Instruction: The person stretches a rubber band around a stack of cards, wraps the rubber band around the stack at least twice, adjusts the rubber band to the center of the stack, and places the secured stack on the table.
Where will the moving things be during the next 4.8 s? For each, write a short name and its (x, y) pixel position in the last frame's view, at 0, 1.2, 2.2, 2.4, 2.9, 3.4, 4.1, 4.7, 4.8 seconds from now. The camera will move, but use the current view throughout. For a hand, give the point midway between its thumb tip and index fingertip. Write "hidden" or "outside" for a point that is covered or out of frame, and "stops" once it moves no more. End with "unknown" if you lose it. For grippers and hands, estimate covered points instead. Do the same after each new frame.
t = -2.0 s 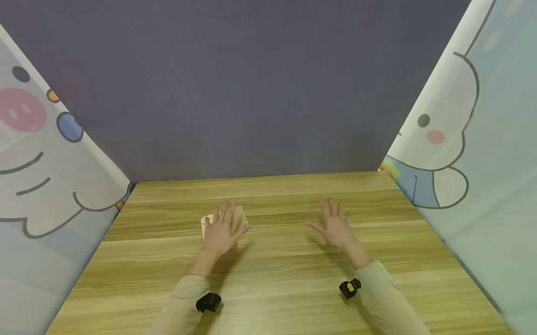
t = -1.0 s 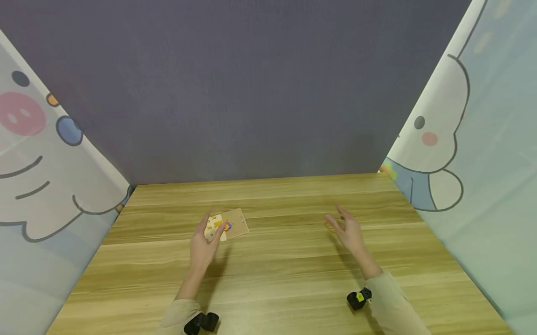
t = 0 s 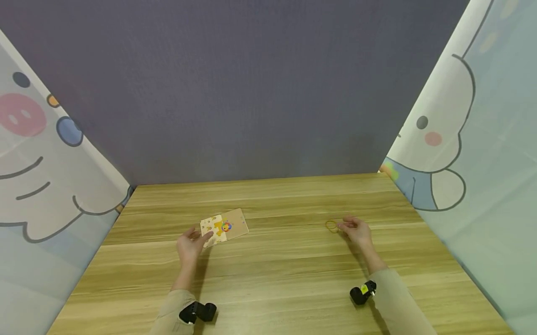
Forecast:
yellow rubber band: (331, 225) (332, 226) (332, 226) (332, 226) (331, 229) (330, 232) (328, 236) stops
left hand: (198, 235) (208, 239) (208, 242) (209, 243) (208, 242) (207, 242) (206, 241) (210, 240) (209, 238)
right hand: (344, 226) (341, 232) (341, 231) (340, 230) (336, 229) stops

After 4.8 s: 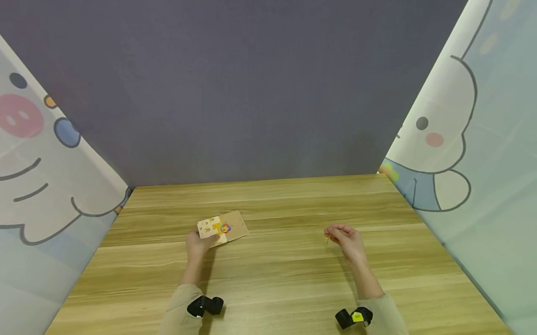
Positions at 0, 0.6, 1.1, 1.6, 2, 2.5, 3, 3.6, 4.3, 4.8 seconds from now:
stack of cartoon lion cards: (223, 228) (222, 227) (233, 226) (250, 223) (262, 221) (274, 218) (280, 218) (285, 225) (291, 238) (290, 238)
yellow rubber band: (327, 238) (325, 232) (325, 228) (321, 226) (318, 223) (314, 220) (309, 217) (310, 218) (313, 225) (311, 226)
left hand: (208, 239) (199, 235) (209, 232) (226, 229) (239, 226) (250, 222) (257, 222) (262, 227) (268, 235) (268, 235)
right hand: (332, 232) (329, 227) (328, 227) (327, 228) (322, 228) (315, 222) (310, 219) (308, 215) (311, 193) (312, 187)

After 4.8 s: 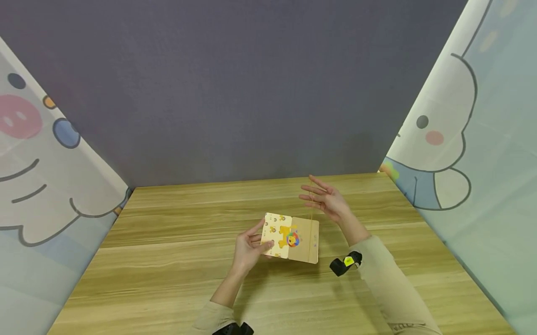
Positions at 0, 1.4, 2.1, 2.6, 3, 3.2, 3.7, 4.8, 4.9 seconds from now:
yellow rubber band: (311, 225) (314, 243) (315, 244) (313, 236) (309, 232) (308, 233) (304, 233) stops
left hand: (268, 235) (268, 239) (268, 239) (262, 237) (261, 236) (262, 235) (258, 235) stops
right hand: (312, 186) (312, 231) (325, 233) (318, 235) (311, 233) (305, 234) stops

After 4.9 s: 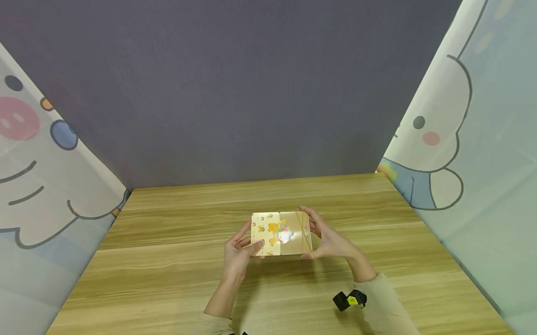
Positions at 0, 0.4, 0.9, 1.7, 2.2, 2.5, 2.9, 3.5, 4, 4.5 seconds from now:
stack of cartoon lion cards: (281, 234) (279, 230) (280, 231) (271, 216) (272, 216) (274, 216) (274, 216) (276, 219) stops
yellow rubber band: (303, 232) (301, 228) (301, 229) (289, 210) (291, 212) (292, 212) (292, 213) (290, 215) stops
left hand: (255, 235) (252, 233) (253, 234) (243, 223) (247, 221) (249, 220) (250, 220) (252, 225) stops
right hand: (302, 235) (303, 231) (304, 233) (299, 230) (300, 232) (299, 232) (296, 235) (287, 240) (291, 240) (286, 243)

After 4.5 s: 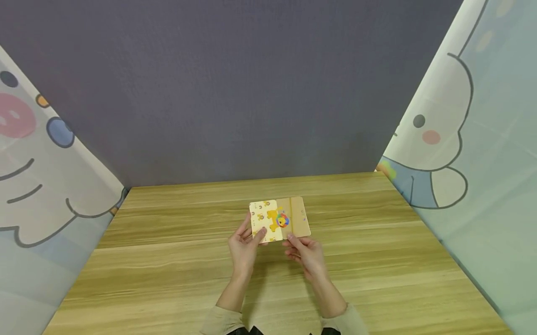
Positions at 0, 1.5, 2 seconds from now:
right hand: (286, 242) (297, 212) (291, 206)

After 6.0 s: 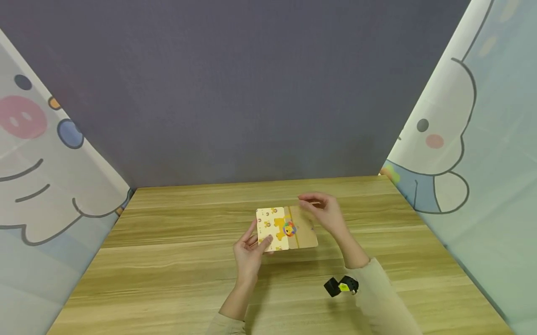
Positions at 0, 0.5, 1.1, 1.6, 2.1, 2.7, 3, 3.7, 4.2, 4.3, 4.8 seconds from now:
yellow rubber band: (294, 228) (290, 226) (287, 223) (287, 224) (287, 224) (287, 226) (286, 225) stops
right hand: (300, 203) (307, 217) (300, 248) (296, 259) (293, 251) (285, 254) (292, 252) (287, 251) (280, 251) (278, 253) (287, 253)

